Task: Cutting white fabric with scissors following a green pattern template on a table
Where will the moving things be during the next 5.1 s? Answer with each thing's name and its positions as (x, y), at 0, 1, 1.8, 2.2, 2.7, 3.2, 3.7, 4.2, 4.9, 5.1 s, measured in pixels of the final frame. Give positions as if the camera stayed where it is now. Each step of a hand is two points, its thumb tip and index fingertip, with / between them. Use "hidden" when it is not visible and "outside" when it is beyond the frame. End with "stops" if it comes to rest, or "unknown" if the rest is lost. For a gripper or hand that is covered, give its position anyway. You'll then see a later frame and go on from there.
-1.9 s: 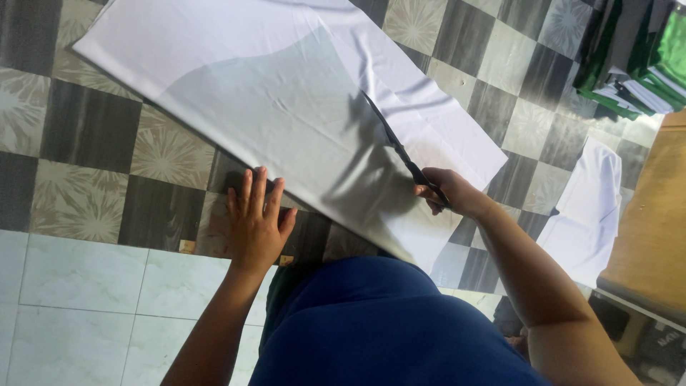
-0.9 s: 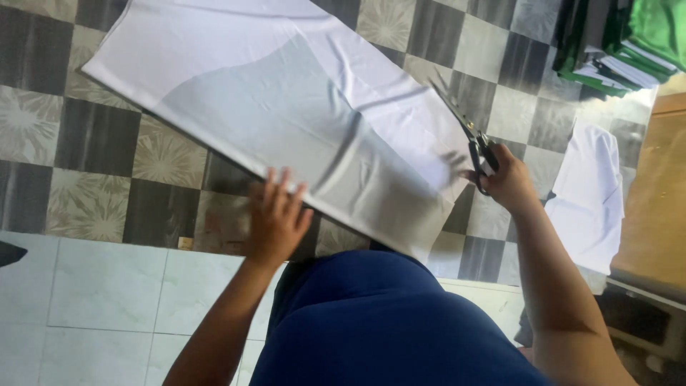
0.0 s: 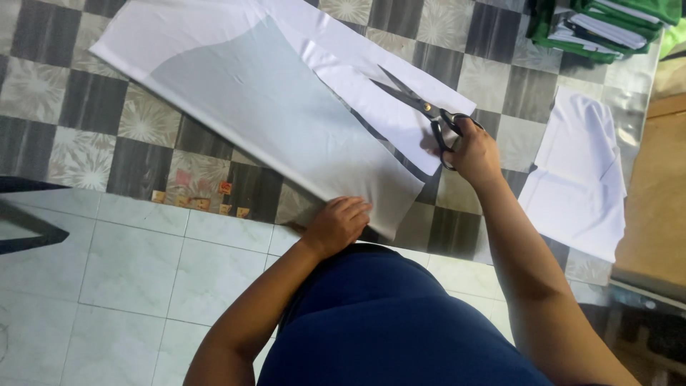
large black-handled scissors: (431, 110) (351, 104) (333, 90) (329, 90) (318, 80) (312, 76) (295, 55) (295, 55) (274, 27) (276, 30)
large folded white fabric with pale green sleeve pattern: (273, 114) (257, 100) stops
left hand: (368, 223)/(368, 218) (162, 106)/(151, 81) (136, 81)/(123, 59) stops
right hand: (436, 159)/(453, 125) (355, 129)/(368, 134) (340, 120)/(345, 118) (340, 124)/(341, 120) (323, 110)/(332, 113) (327, 112)/(325, 109) (296, 86)/(316, 93) (306, 89)/(312, 89) (273, 56)/(294, 66) (282, 62)/(294, 64)

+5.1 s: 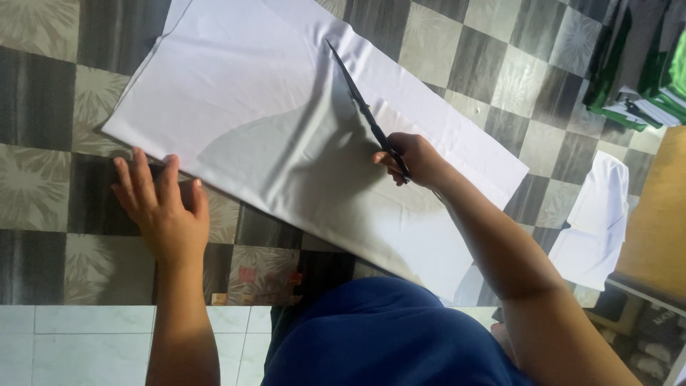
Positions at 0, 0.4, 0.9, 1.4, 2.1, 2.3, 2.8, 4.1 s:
large black-handled scissors: (369, 115) (356, 87) (349, 69) (473, 151) (557, 232) (533, 284) (522, 259) (526, 222)
left hand: (192, 181)/(176, 160) (194, 180)/(177, 160) (196, 181)/(178, 161) (199, 192)/(165, 169) (474, 218)/(486, 213) (496, 196)/(500, 193) (500, 185)/(497, 187) (508, 183)/(501, 183)
right hand: (375, 155)/(391, 160) (356, 123)/(377, 134) (347, 102)/(368, 118) (455, 199)/(476, 177) (547, 264)/(542, 256) (531, 307)/(520, 311) (514, 277)/(504, 284) (521, 234)/(509, 243)

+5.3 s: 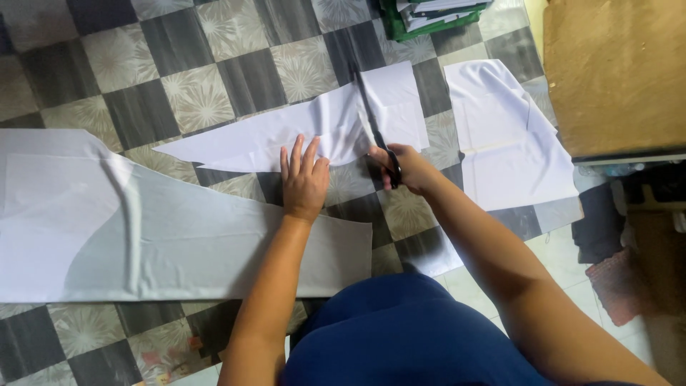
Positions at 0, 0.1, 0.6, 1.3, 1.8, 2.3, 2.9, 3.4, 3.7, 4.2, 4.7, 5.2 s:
large black-handled scissors: (375, 129) (382, 146) (351, 226) (319, 209) (307, 178) (298, 159) (421, 164) (474, 180) (522, 152) (517, 204) (546, 138) (510, 118)
wide white fabric piece with slanted edge: (506, 139) (506, 139) (506, 139) (506, 139) (506, 139) (506, 139) (506, 139) (506, 139) (506, 139) (506, 139) (508, 184) (478, 158)
pointed white fabric strip: (281, 134) (281, 134) (281, 134) (281, 134) (281, 134) (281, 134) (287, 124) (339, 94) (359, 92) (417, 44) (410, 49) (410, 49)
small rectangular white fabric scrap: hidden (392, 112) (392, 112) (392, 112) (392, 112) (392, 112) (392, 112) (392, 112) (397, 106) (458, 64) (448, 77) (448, 77)
small squarish white fabric scrap: hidden hidden hidden hidden (319, 131) (319, 131) (340, 130) (387, 108) (392, 104) (453, 64) (444, 74) (444, 74)
left hand: (327, 161)/(323, 161) (321, 164)/(318, 158) (277, 166)/(274, 161) (275, 163)/(272, 166) (278, 164)/(275, 167) (278, 170)/(275, 172) (324, 124)/(320, 118) (354, 102)/(360, 88) (412, 138)/(406, 101) (466, 102)/(469, 62) (471, 201)/(482, 172) (459, 196)/(463, 181)
right hand: (369, 150)/(378, 168) (377, 169)/(385, 189) (350, 252)/(367, 266) (311, 224)/(324, 239) (305, 191)/(315, 212) (294, 173)/(308, 193) (412, 196)/(417, 202) (463, 212)/(467, 216) (495, 185)/(520, 179) (506, 234)/(534, 214) (534, 182)/(556, 163) (508, 159)/(528, 140)

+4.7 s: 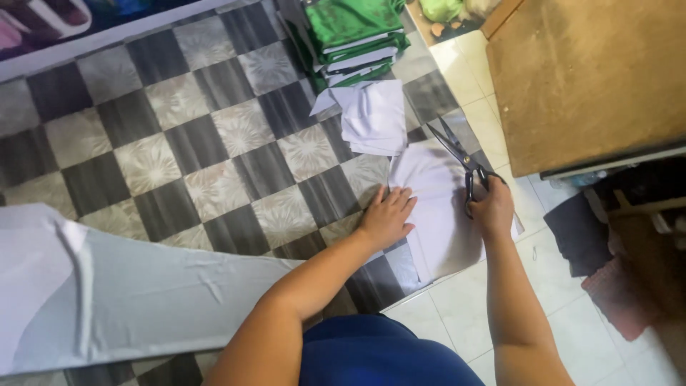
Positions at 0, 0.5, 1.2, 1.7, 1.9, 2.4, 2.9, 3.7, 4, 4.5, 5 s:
large black-handled scissors: (469, 163) (430, 150) (324, 287) (278, 323) (286, 299) (320, 265) outside outside outside outside outside
large folded white fabric with pale green sleeve pattern: (134, 299) (134, 299) (134, 299) (146, 294) (152, 289) (209, 285) (183, 305) (193, 292) stops
wide white fabric piece with slanted edge: (445, 209) (411, 189) (388, 245) stops
left hand: (412, 228)/(416, 201) (401, 225)/(402, 211) (201, 305)/(211, 294) outside outside outside outside outside outside stops
right hand: (468, 204)/(483, 185) (437, 186)/(450, 167) (342, 308)/(334, 283) (304, 343)/(294, 323) (311, 315)/(313, 306) (339, 299)/(342, 277) outside outside outside outside outside

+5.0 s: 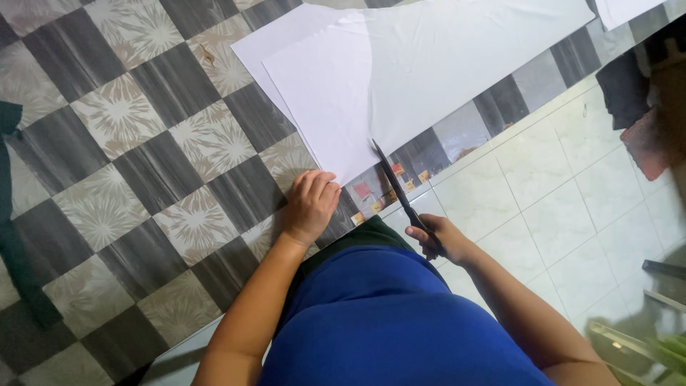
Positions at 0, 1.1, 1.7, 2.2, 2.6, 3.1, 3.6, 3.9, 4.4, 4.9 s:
large black-handled scissors: (405, 202) (388, 184) (381, 188) (371, 168) (364, 161) (363, 151) (357, 138) (356, 135) (359, 119) (370, 120)
right hand: (402, 230)/(413, 240) (382, 205)/(391, 221) (373, 210)/(379, 224) (360, 185)/(363, 205) (355, 175)/(355, 197) (350, 168)/(352, 190) (348, 154)/(347, 178) (349, 150)/(347, 176) (350, 129)/(348, 158) (361, 130)/(366, 154)

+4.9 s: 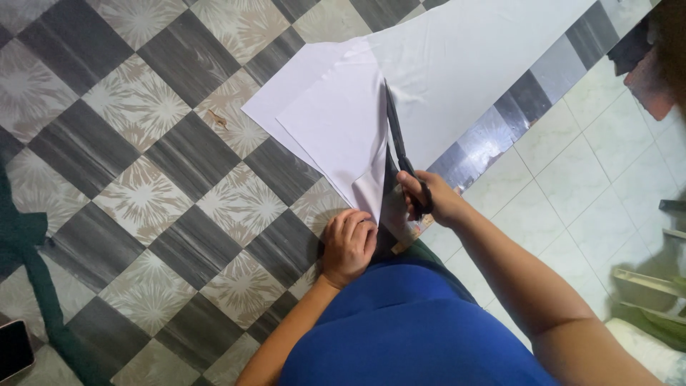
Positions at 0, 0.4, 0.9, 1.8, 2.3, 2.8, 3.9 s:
large black-handled scissors: (403, 157) (404, 140) (409, 141) (410, 118) (414, 109) (387, 120) (454, 212)
folded white fabric offcut with curved edge: hidden hidden hidden (330, 128) (336, 121) (321, 145) (322, 186)
left hand: (376, 228)/(372, 229) (374, 229)/(371, 229) (373, 229)/(370, 230) (374, 229)/(370, 231) (381, 229)/(375, 229) (314, 260)/(310, 258) (354, 275)/(344, 272)
right hand: (397, 170)/(403, 190) (398, 153)/(406, 176) (402, 158)/(417, 174) (402, 134)/(418, 149) (407, 120)/(421, 137) (418, 153)/(423, 132) (482, 230)/(479, 215)

